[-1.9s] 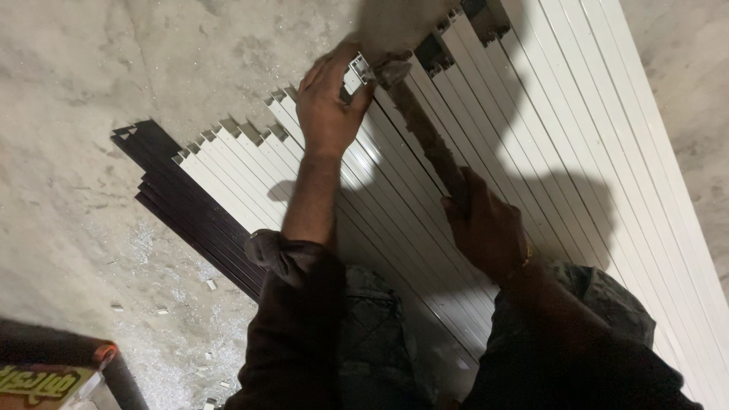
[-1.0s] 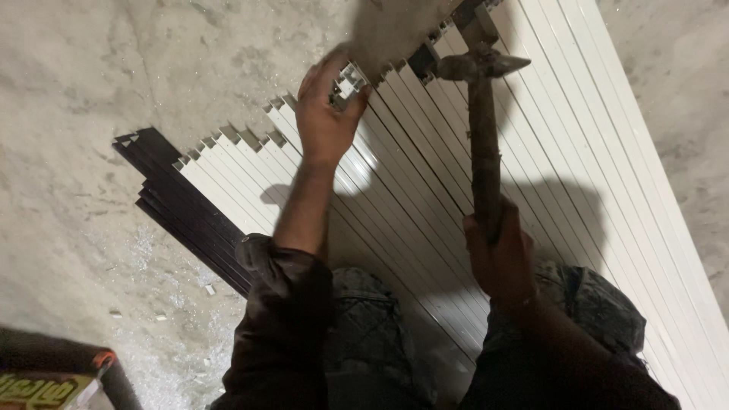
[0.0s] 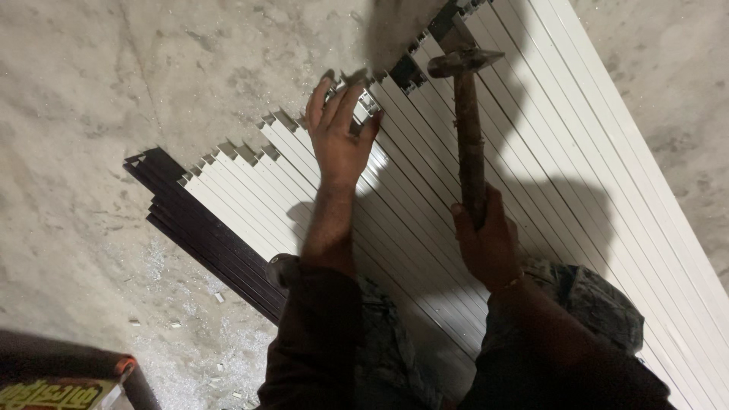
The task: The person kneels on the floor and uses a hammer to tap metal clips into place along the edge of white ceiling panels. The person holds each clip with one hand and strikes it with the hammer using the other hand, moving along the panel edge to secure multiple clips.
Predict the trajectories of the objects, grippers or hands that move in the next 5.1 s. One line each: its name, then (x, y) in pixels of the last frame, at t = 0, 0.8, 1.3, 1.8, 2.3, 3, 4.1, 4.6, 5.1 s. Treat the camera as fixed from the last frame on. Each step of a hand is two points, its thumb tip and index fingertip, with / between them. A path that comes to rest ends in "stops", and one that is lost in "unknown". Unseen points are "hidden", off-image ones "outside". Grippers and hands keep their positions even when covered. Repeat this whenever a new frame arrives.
hammer with wooden handle: (468, 132) (465, 131) (461, 134) (452, 137) (452, 147) (471, 145) (483, 127) (479, 127) (476, 127)
short white aluminium profile piece: (364, 105) (366, 105) (369, 104) (375, 103) (377, 103) (377, 104) (377, 91) stops
left hand: (382, 113)/(363, 81) (385, 110)/(366, 82) (384, 110)/(366, 85) (391, 109)/(371, 84) (391, 108)/(372, 84) (391, 109)/(372, 84) (398, 97)/(369, 74) (398, 101)/(375, 80) (398, 105)/(364, 77)

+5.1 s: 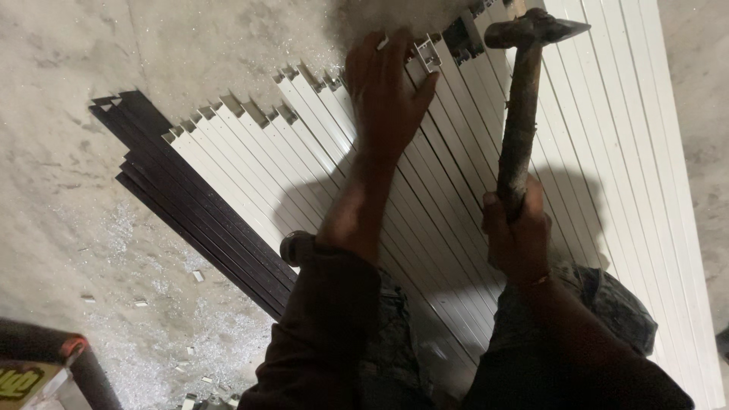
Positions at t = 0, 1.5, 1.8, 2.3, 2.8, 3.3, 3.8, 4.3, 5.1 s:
hammer with wooden handle: (522, 110) (532, 116) (540, 105) (538, 104) (529, 106) (495, 124) (505, 125) (590, 123) (595, 119)
short white aluminium profile piece: (424, 58) (430, 59) (451, 53) (442, 56) (440, 52) (438, 55) (439, 53) (442, 64) (463, 74)
left hand: (437, 73)/(410, 33) (434, 74)/(418, 40) (452, 70)/(434, 29) (455, 72)/(434, 17) (449, 65)/(439, 28) (450, 67)/(440, 26) (447, 66)/(439, 27) (450, 74)/(442, 35) (472, 87)/(463, 50)
right hand: (491, 195)/(506, 178) (500, 197)/(521, 178) (503, 189)/(518, 171) (502, 188)/(520, 170) (497, 192)/(513, 171) (487, 201)/(504, 180) (494, 202)/(513, 185) (534, 210)/(543, 198) (536, 201)/(546, 189)

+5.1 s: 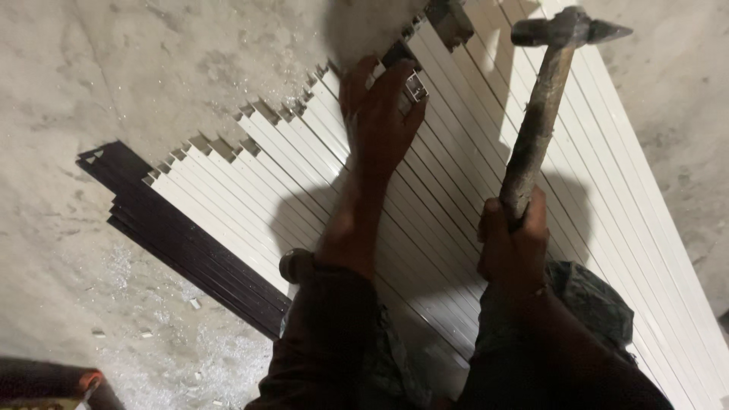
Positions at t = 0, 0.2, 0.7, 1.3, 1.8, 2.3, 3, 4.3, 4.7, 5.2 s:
hammer with wooden handle: (541, 116) (535, 114) (524, 114) (515, 117) (510, 116) (505, 119) (531, 159) (520, 123) stops
right hand: (496, 200)/(507, 187) (492, 197)/(503, 183) (485, 198)/(495, 184) (480, 198)/(492, 185) (475, 197)/(485, 189) (474, 198)/(491, 184) (481, 229)/(496, 212) (486, 199)/(505, 185) (481, 199)/(502, 183) (482, 200)/(496, 186)

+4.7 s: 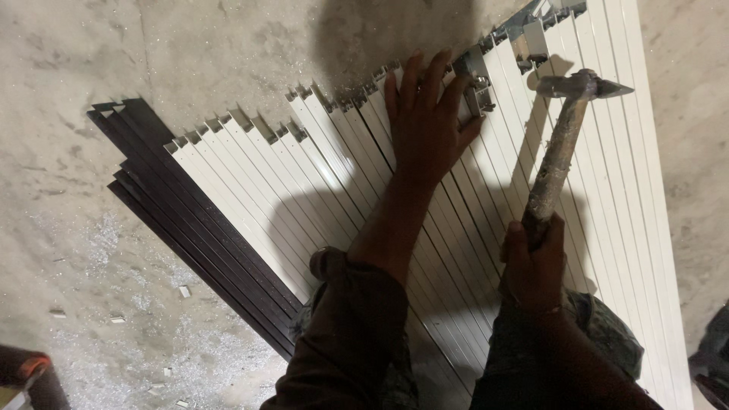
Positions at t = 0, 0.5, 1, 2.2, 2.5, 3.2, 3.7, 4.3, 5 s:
hammer with wooden handle: (559, 154) (562, 153) (562, 150) (560, 152) (553, 165) (564, 166) (594, 158) (562, 153) (559, 152)
short white aluminium profile piece: (478, 99) (479, 93) (486, 95) (486, 95) (487, 94) (487, 95) (492, 97) (487, 61) (485, 65)
left hand: (484, 123)/(465, 79) (489, 111)/(471, 77) (491, 115)/(474, 79) (496, 116)/(477, 81) (493, 113)/(476, 77) (491, 116)/(476, 79) (496, 117)/(482, 81) (493, 83)/(473, 44) (493, 84)/(470, 43)
right hand: (515, 222)/(533, 210) (517, 223)/(530, 212) (515, 223)/(528, 211) (516, 228)/(537, 213) (518, 241)/(544, 224) (524, 242)/(545, 234) (530, 229)/(549, 224) (516, 227)/(532, 218) (514, 225)/(529, 213)

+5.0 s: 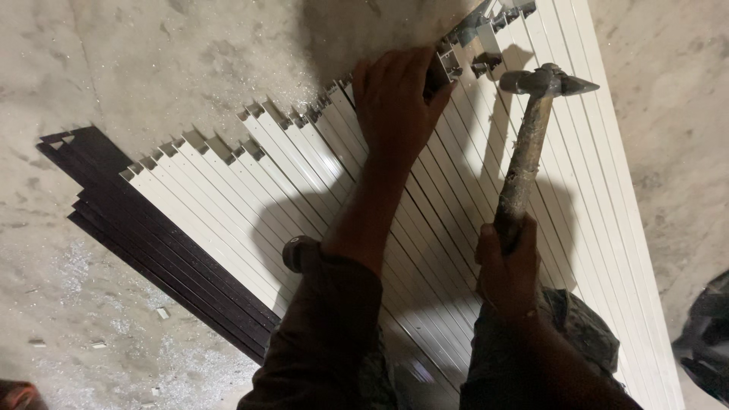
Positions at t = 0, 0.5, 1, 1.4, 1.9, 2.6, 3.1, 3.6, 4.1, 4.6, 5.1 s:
hammer with wooden handle: (527, 150) (518, 149) (513, 144) (511, 135) (554, 126) (545, 123) (541, 119) (539, 120) (523, 126) (527, 146) (609, 167)
left hand: (455, 85)/(427, 46) (456, 83)/(428, 45) (456, 83)/(430, 44) (455, 84)/(431, 45) (463, 84)/(441, 49) (460, 79)/(440, 35) (458, 77)/(452, 24) (456, 72)/(447, 25) (456, 74)/(447, 24) (456, 73)/(447, 23) (456, 78)/(450, 29)
right hand: (487, 227)/(502, 213) (481, 228)/(499, 212) (482, 224)/(506, 205) (491, 209)/(514, 195) (503, 202)/(515, 193) (495, 199)/(508, 186) (495, 200)/(503, 187) (496, 201)/(501, 191) (500, 209)/(513, 190) (511, 208)/(536, 188) (555, 240)/(563, 227)

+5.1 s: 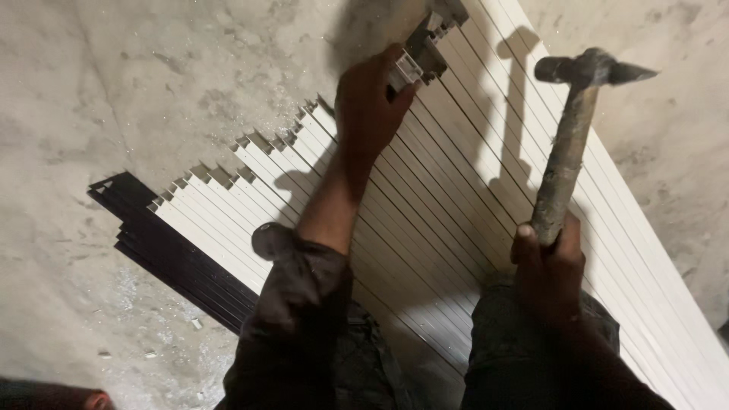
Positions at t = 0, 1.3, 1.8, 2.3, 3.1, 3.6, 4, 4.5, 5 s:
hammer with wooden handle: (571, 146) (535, 148) (513, 163) (521, 166) (598, 164) (600, 168) (591, 166) (573, 167) (529, 162)
short white aluminium profile piece: (404, 71) (415, 98) (415, 102) (428, 101) (437, 96) (443, 91) stops
left hand: (417, 85)/(401, 45) (429, 113)/(422, 77) (429, 112)/(420, 77) (436, 111)/(428, 76) (449, 103)/(440, 68) (455, 101)/(444, 63) (451, 102)/(443, 69) (451, 99)/(444, 68) (458, 93)/(447, 64)
right hand: (528, 222)/(540, 209) (547, 217)/(565, 190) (563, 205)/(566, 176) (547, 221)/(559, 188) (580, 226)/(607, 205) (579, 235)/(598, 224) (573, 233)/(590, 222) (568, 233)/(586, 216) (543, 221)/(562, 196)

